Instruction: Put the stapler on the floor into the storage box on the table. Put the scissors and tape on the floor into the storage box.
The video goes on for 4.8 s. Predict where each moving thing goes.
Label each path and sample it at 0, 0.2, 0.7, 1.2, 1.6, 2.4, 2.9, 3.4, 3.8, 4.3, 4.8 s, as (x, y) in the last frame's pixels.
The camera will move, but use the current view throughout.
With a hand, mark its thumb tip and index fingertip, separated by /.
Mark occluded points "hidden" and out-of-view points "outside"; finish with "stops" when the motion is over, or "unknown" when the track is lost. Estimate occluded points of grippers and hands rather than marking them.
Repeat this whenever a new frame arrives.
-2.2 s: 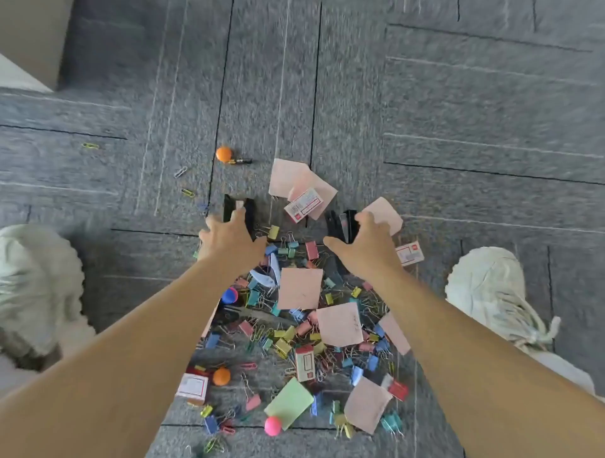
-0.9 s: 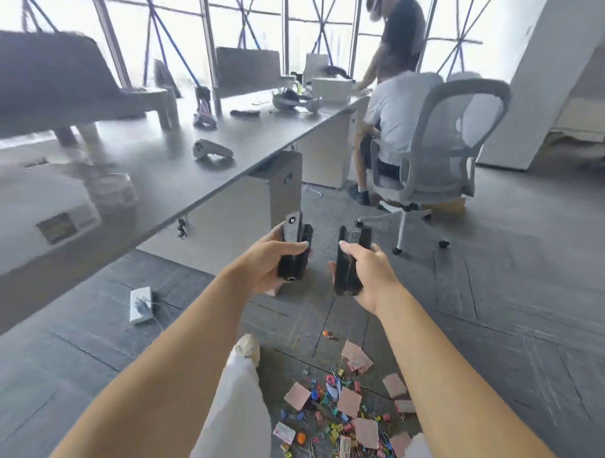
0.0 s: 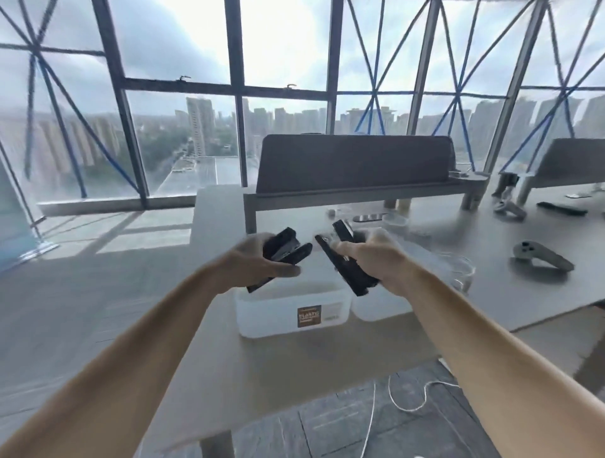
black stapler: (281, 255) (270, 253) (275, 278) (258, 271) (258, 271) (258, 271) (258, 271) (258, 271) hidden hidden hidden
black stapler: (348, 258) (326, 247) (322, 253) (304, 270) (294, 289) (261, 290) (260, 290) (270, 282) hidden hidden hidden
left hand: (297, 270)/(288, 260) (285, 256)/(278, 254) (273, 290)/(278, 275) (257, 271)/(258, 260) (249, 266)/(251, 254) (248, 305)/(241, 257) (251, 304)/(241, 258) (288, 277)/(288, 260) outside outside outside
right hand: (331, 240)/(335, 249) (311, 232)/(315, 240) (312, 245)/(315, 247) (293, 260)/(298, 251) (295, 273)/(305, 285) (270, 291)/(273, 280) (271, 293)/(276, 280) (333, 273)/(338, 266) outside outside outside

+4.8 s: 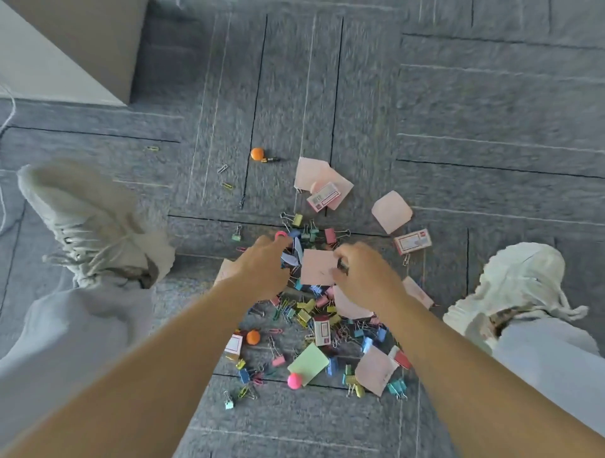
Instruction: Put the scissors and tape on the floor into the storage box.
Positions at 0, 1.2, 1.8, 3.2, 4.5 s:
small pale blue stapler: (293, 253) (255, 240) hidden hidden (268, 288)
black-handled scissors: hidden (275, 287) (275, 287) (275, 287) (283, 276)
red and white staple box: (323, 196) (323, 196) (332, 216) (310, 263) (317, 271)
red and white staple box: (413, 242) (413, 242) (413, 242) hidden (319, 301)
pink sticky note: (319, 267) (341, 250) stops
left hand: (282, 268)/(290, 236) (268, 238)/(261, 235) (251, 295)/(227, 278) (254, 299)/(241, 282) (276, 284)/(277, 290)
right hand: (330, 267)/(333, 253) (319, 233)/(323, 215) (328, 225)/(337, 212) (303, 280)/(309, 264) (301, 288)/(308, 290)

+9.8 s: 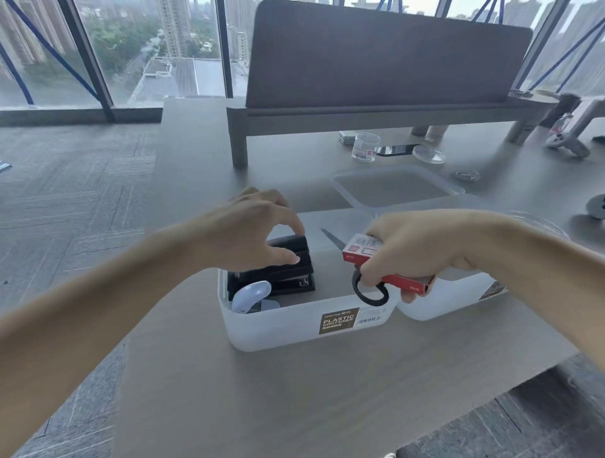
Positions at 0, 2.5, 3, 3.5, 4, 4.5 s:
black-handled scissors: (357, 267) hidden (331, 282) stops
red and white staple box: (363, 250) hidden hidden (331, 251) (327, 264) (335, 264)
red and white staple box: (408, 281) hidden hidden (344, 274) stops

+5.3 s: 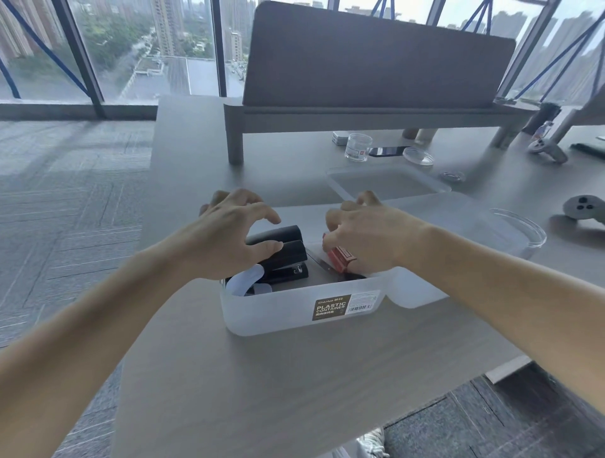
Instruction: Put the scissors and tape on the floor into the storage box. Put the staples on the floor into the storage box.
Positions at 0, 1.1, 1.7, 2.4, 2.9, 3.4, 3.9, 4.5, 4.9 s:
left hand: (281, 240)/(281, 219) (281, 239)/(279, 221) (593, 429)/(572, 410) outside outside outside outside outside outside
right hand: (345, 259)/(329, 255) (340, 256)/(339, 268) outside outside outside outside outside outside outside

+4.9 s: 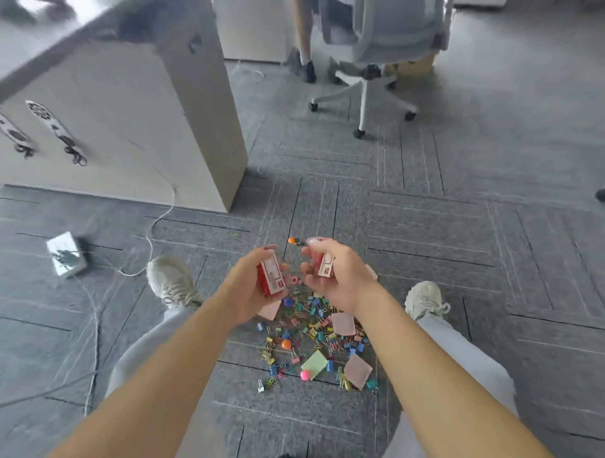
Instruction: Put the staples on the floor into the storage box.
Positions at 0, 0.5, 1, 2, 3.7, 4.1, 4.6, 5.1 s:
red and white staple box: (271, 275) (174, 320) (145, 336) (49, 342) outside outside stops
red and white staple box: (324, 264) (233, 275) (144, 293) (48, 310) outside outside stops
small red box with white end: (330, 284) (288, 281) (195, 276) (104, 287) outside hidden hidden hidden
left hand: (272, 257)/(281, 252) (210, 300)/(204, 275) (161, 308)/(159, 287) (38, 325)/(93, 292) outside outside outside outside
right hand: (309, 246)/(307, 244) (227, 222)/(228, 239) (197, 220)/(181, 264) (43, 351)/(57, 264) unknown

